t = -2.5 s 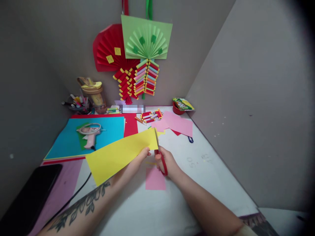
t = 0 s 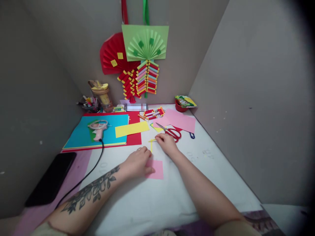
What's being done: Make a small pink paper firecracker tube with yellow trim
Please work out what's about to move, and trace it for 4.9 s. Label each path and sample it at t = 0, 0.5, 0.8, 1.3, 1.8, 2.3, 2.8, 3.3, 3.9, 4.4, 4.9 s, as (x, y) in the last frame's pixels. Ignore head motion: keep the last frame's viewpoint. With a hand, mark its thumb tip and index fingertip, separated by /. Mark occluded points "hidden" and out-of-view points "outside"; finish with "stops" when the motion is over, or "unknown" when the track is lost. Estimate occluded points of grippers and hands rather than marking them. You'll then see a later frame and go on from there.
small pink paper square: (155, 170) (156, 170) (157, 164) (150, 149) stops
thin white tape roll: hidden hidden hidden hidden hidden (158, 112) (158, 113) (161, 105) (147, 142) (151, 139) (153, 146)
thin yellow paper strip: (153, 140) (152, 130) (152, 130) (152, 130) (152, 130) hidden hidden hidden hidden hidden hidden
thin yellow paper strip: (152, 148) (152, 150) (151, 128) (154, 128) (154, 128) hidden hidden hidden hidden hidden hidden
left hand: (152, 167)/(151, 157) (148, 171)/(155, 164) (150, 161)/(153, 155) (145, 145)/(143, 149) (147, 152)/(148, 152) (146, 152)/(147, 152) (145, 152)/(147, 152) (145, 152)/(147, 152) (140, 143)/(143, 138) (143, 143)/(147, 142) (145, 146)/(149, 149)
right hand: (158, 137)/(156, 137) (154, 151)/(150, 150) (152, 136)/(151, 135) (154, 141)/(154, 140) (156, 143)/(154, 144) (159, 115)/(159, 116) (159, 116)/(160, 116) (162, 107)/(163, 107) (154, 139)/(152, 140) (162, 137)/(159, 135) (160, 143)/(156, 136)

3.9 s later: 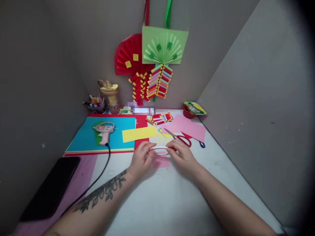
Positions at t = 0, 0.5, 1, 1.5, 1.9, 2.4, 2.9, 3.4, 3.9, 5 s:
thin white tape roll: (160, 151) (163, 148) (165, 158) (165, 153) (162, 150) (149, 147) (156, 146) (148, 149) hidden (130, 141)
white tape strip: hidden hidden hidden hidden hidden hidden hidden (164, 152) hidden (177, 155)
left hand: (153, 151)/(156, 146) (155, 151)/(158, 150) (158, 155)/(160, 158) (157, 152)/(159, 156) (157, 149)/(158, 152) (144, 146)/(146, 146) (155, 156)/(157, 153) (153, 155)/(154, 152) unknown
right hand: (168, 148)/(166, 150) (176, 146)/(173, 144) (174, 153)/(171, 145) (177, 151)/(175, 147) (176, 148)/(175, 143) (158, 140)/(155, 139) (169, 143)/(166, 144) (172, 151)/(171, 153) (183, 142)/(183, 143) (178, 147)/(183, 148)

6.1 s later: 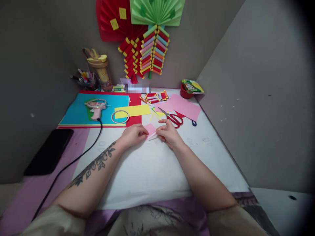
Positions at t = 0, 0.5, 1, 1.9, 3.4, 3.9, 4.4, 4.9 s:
right hand: (157, 132)/(160, 123) (154, 134)/(158, 125) (155, 133)/(158, 126) (155, 133)/(158, 126) (160, 132)/(157, 129) (160, 132)/(156, 128) (159, 132)/(156, 129) (157, 136)/(150, 133)

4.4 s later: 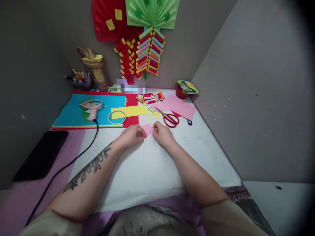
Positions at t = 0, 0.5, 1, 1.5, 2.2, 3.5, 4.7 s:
thin white tape roll: (117, 117) (117, 117) (117, 117) (117, 117) (127, 115) (151, 129) (120, 120)
left hand: (142, 138)/(146, 137) (143, 138)/(145, 135) (141, 138)/(144, 136) (140, 133)/(141, 132) (127, 120)/(128, 121) (147, 131)/(149, 132) (140, 131)/(136, 129)
right hand: (156, 132)/(153, 128) (154, 135)/(148, 133) (164, 134)/(157, 132) (159, 134)/(153, 133) (154, 135)/(153, 131) (160, 127)/(157, 127) (156, 125)/(157, 123)

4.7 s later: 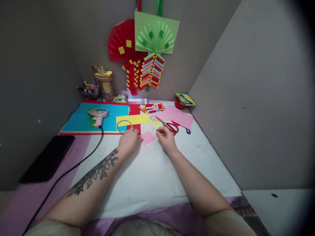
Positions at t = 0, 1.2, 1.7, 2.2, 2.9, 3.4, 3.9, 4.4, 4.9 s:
white tape strip: (150, 143) (155, 147) hidden hidden hidden hidden hidden hidden hidden
white tape strip: (154, 130) (149, 136) (146, 138) stops
left hand: (142, 138)/(139, 136) (144, 149)/(146, 145) (145, 150)/(147, 148) stops
right hand: (157, 132)/(158, 131) (153, 133)/(156, 131) (149, 134)/(153, 133) (151, 135)/(154, 133) stops

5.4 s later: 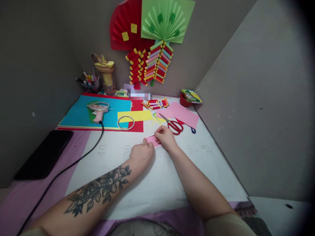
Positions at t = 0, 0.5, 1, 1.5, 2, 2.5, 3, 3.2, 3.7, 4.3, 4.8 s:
left hand: (147, 148)/(148, 148) (147, 148)/(149, 147) (147, 148)/(148, 147) (147, 148)/(148, 146) (148, 148)/(149, 146) (148, 149)/(150, 147) (148, 149)/(150, 146) (149, 149)/(150, 146) (147, 143)/(145, 143) (150, 140)/(146, 137) (148, 136)/(148, 133)
right hand: (155, 134)/(157, 133) (156, 134)/(156, 133) (155, 134)/(157, 133) (156, 134)/(157, 134) (157, 134)/(157, 134) (158, 133)/(157, 135) (157, 134)/(157, 135) (158, 133)/(157, 133) (156, 139)/(148, 136) (160, 134)/(158, 133) (160, 133)/(160, 135)

